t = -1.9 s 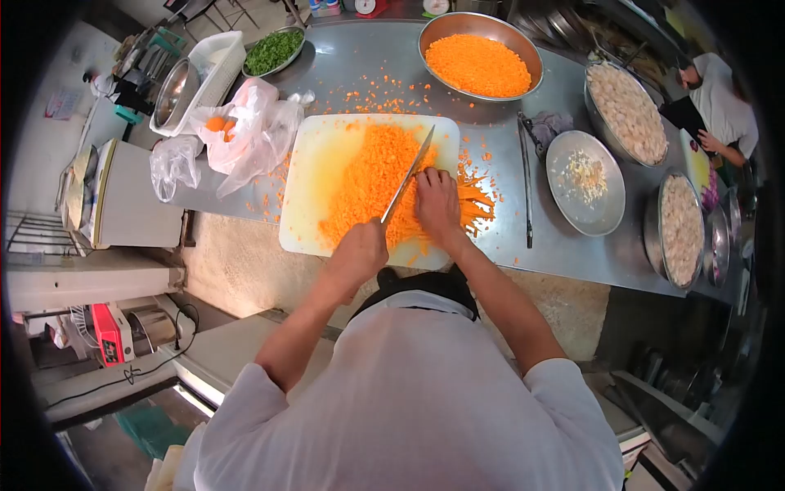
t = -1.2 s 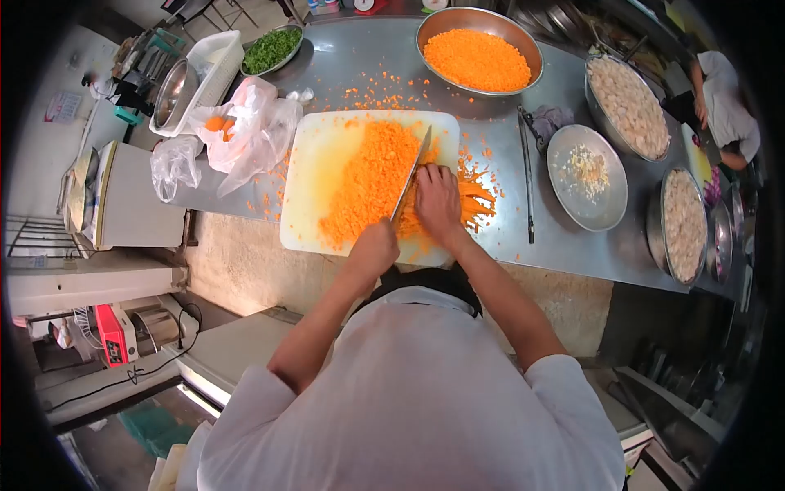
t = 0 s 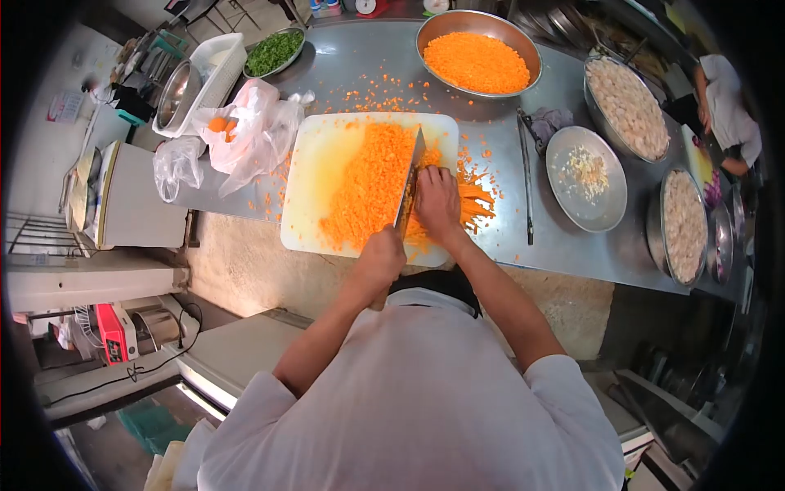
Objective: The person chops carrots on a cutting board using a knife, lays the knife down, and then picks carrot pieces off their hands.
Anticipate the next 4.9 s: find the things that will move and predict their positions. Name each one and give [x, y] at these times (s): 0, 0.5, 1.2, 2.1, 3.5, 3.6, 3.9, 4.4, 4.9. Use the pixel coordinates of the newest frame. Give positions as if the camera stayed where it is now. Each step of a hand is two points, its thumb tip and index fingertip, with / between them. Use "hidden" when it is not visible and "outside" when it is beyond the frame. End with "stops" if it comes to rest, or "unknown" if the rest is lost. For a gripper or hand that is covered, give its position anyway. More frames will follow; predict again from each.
steel cleaver knife: [410, 182] [396, 165] [401, 167] [418, 174] [383, 210] [370, 193] [345, 177] [313, 156] [306, 157]
bunch of carrot sticks: [453, 199] [434, 207] [437, 202] [450, 203] [440, 220] [432, 213] [437, 213] [440, 203] [421, 208]
pile of diced carrot: [369, 180] [369, 180] [369, 180] [369, 180] [361, 177] stops
left hand: [397, 236]/[397, 243] [381, 215]/[377, 224] [380, 227]/[378, 231] [396, 232]/[394, 235] [354, 250]/[347, 250] [336, 231]/[331, 226] [319, 218]/[314, 214] [299, 209]/[296, 208] [301, 195]/[301, 189]
right hand: [423, 183]/[425, 177] [431, 165]/[432, 153] [433, 187]/[432, 178] [434, 189]/[433, 179] [426, 196]/[428, 173] [418, 230]/[417, 181] [421, 255]/[412, 197] [407, 201]/[408, 169] [401, 177]/[397, 143]

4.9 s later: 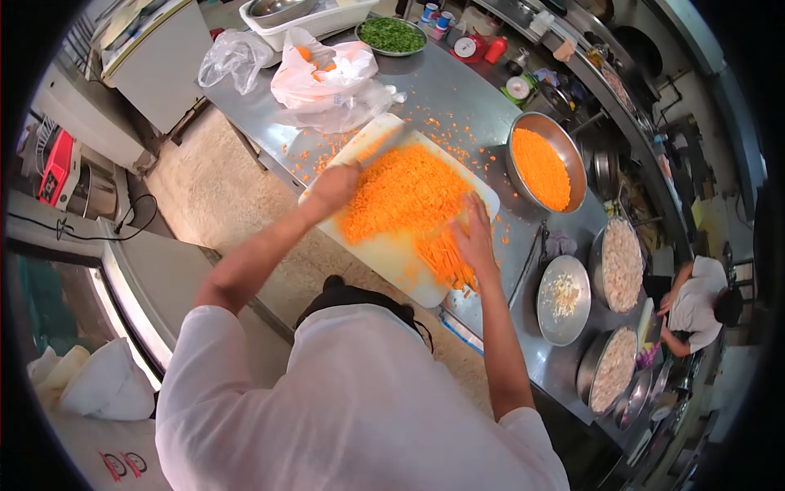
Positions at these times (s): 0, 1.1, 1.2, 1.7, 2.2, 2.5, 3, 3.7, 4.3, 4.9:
steel cleaver knife: [378, 147] [414, 166] [424, 171] [458, 204] [469, 220] [464, 221] [462, 229] [468, 222] [463, 215] [465, 222]
bunch of carrot sticks: [449, 255] [455, 258] [458, 261] [466, 256] [471, 264] stops
left hand: [350, 175]/[352, 171] [390, 210]/[387, 213] [400, 212]/[399, 215] [422, 238]/[416, 236] [429, 251]/[424, 250] [428, 253]/[420, 254] [429, 262]/[418, 263] [435, 260]/[425, 261] [428, 247]/[420, 245] [419, 253]/[415, 252]
right hand: [450, 221]/[464, 193] [448, 218]/[464, 192] [437, 249]/[464, 214] [445, 251]/[467, 230] [452, 243]/[459, 234] [455, 243]/[460, 233] [453, 243]/[458, 237] [454, 244]/[459, 236] [463, 242]/[468, 235] [465, 248]/[469, 239]

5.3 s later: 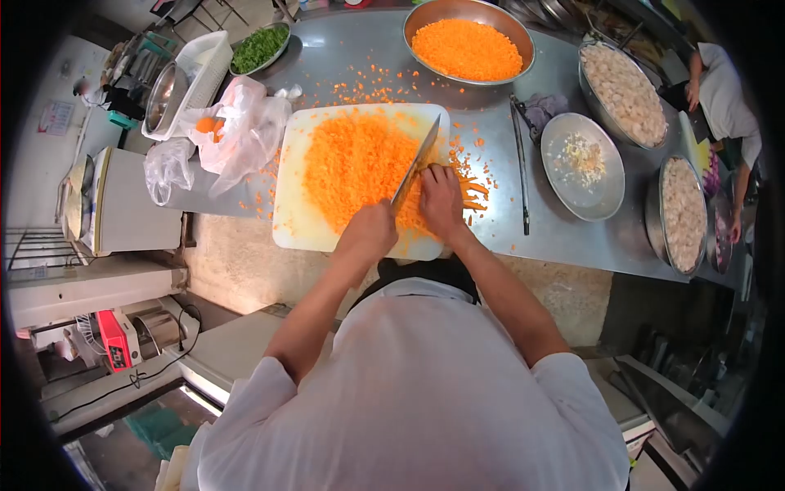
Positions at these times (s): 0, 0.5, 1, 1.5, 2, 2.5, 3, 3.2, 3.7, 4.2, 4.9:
steel cleaver knife: [416, 163] [422, 161] [418, 173] [415, 170] [394, 164] [355, 149] [324, 154] [347, 157] [392, 157] [400, 164] [402, 159]
bunch of carrot sticks: [451, 191] [454, 192] [456, 193] [457, 193] [441, 204] [429, 212] [422, 189] [417, 191] [423, 189] stops
left hand: [387, 215]/[384, 214] [398, 215]/[395, 215] [400, 226]/[396, 228] [401, 224]/[395, 227] [381, 219]/[373, 220] [332, 211]/[326, 208] [308, 199]/[304, 195] [333, 220]/[332, 216] [369, 210]/[367, 204] [372, 224]/[371, 214] [385, 210]/[381, 206]
right hand: [427, 185]/[425, 174] [428, 185]/[428, 176] [429, 184]/[427, 174] [429, 184]/[429, 175] [434, 185]/[432, 177] [414, 230]/[419, 191] [402, 198]/[397, 165] [404, 211]/[402, 170] [407, 188]/[408, 180] stops

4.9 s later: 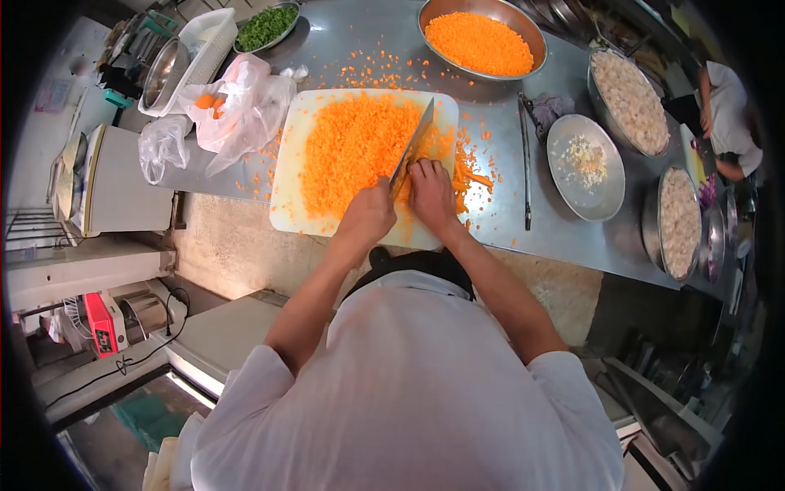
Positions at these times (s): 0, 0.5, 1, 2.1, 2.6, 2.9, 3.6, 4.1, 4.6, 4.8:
left hand: [392, 196]/[387, 191] [396, 196]/[390, 194] [393, 208]/[390, 204] [379, 204]/[376, 199] [402, 198]/[398, 193] [403, 197]/[398, 193] [405, 208]/[399, 208] [407, 206]/[398, 207] [389, 200]/[386, 195] [374, 205]/[372, 202]
right hand: [417, 179]/[417, 172] [416, 180]/[417, 172] [419, 179]/[418, 170] [428, 179]/[428, 171] [428, 183]/[426, 174] [428, 184]/[426, 175] [428, 183]/[427, 170] [430, 182]/[429, 173] [426, 194]/[433, 176] [424, 208]/[433, 177]

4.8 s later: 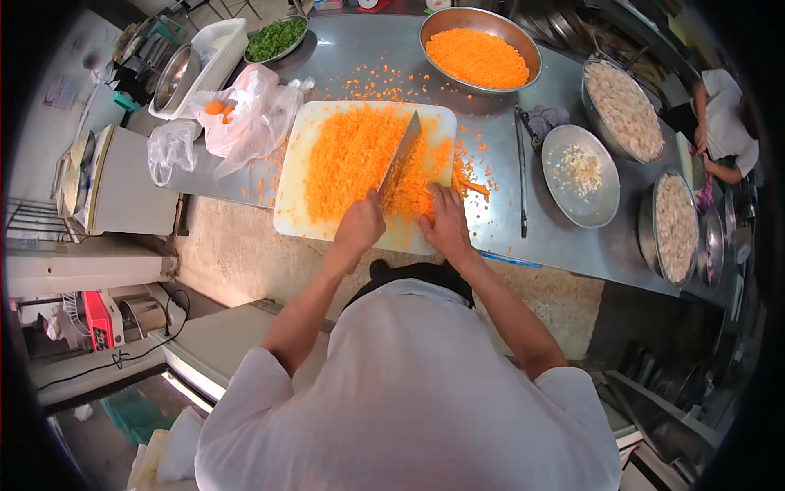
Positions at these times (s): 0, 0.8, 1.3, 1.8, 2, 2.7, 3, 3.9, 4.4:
steel cleaver knife: [399, 158] [411, 159] [418, 156] [424, 157] [419, 166] [424, 159] [423, 155] [402, 161] [426, 161]
left hand: [374, 209]/[372, 207] [388, 209]/[383, 207] [394, 204]/[391, 201] [400, 209]/[397, 210] [396, 213]/[393, 211] [408, 207]/[403, 206] [403, 202]/[398, 200] [382, 205]/[376, 203] [400, 212]/[397, 208]
right hand: [423, 214]/[431, 184] [422, 194]/[421, 183] [422, 196]/[419, 185] [423, 198]/[421, 187] stops

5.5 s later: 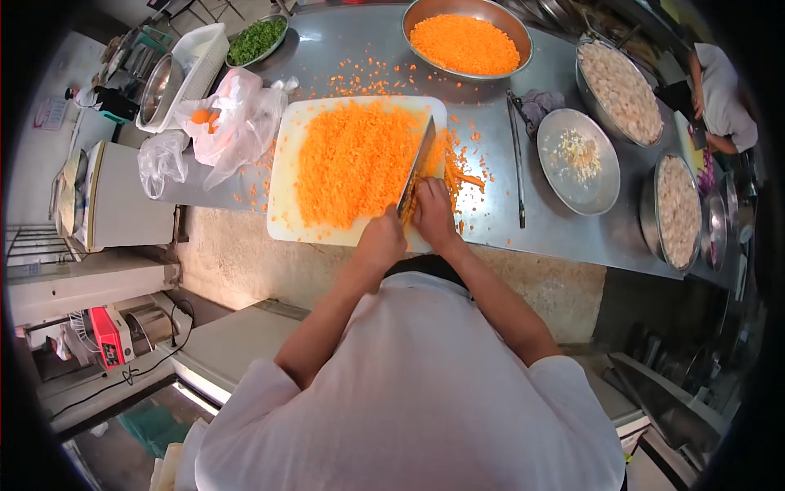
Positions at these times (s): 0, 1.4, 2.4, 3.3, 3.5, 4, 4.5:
steel cleaver knife: [417, 167] [401, 158] [425, 157] [408, 158] [408, 160] [420, 161] [426, 161]
left hand: [401, 214]/[396, 213] [380, 214]/[373, 213] [408, 210]/[401, 207] [388, 210]/[382, 207] [385, 217]/[381, 213] [396, 215]/[391, 211] [408, 214]/[401, 213]

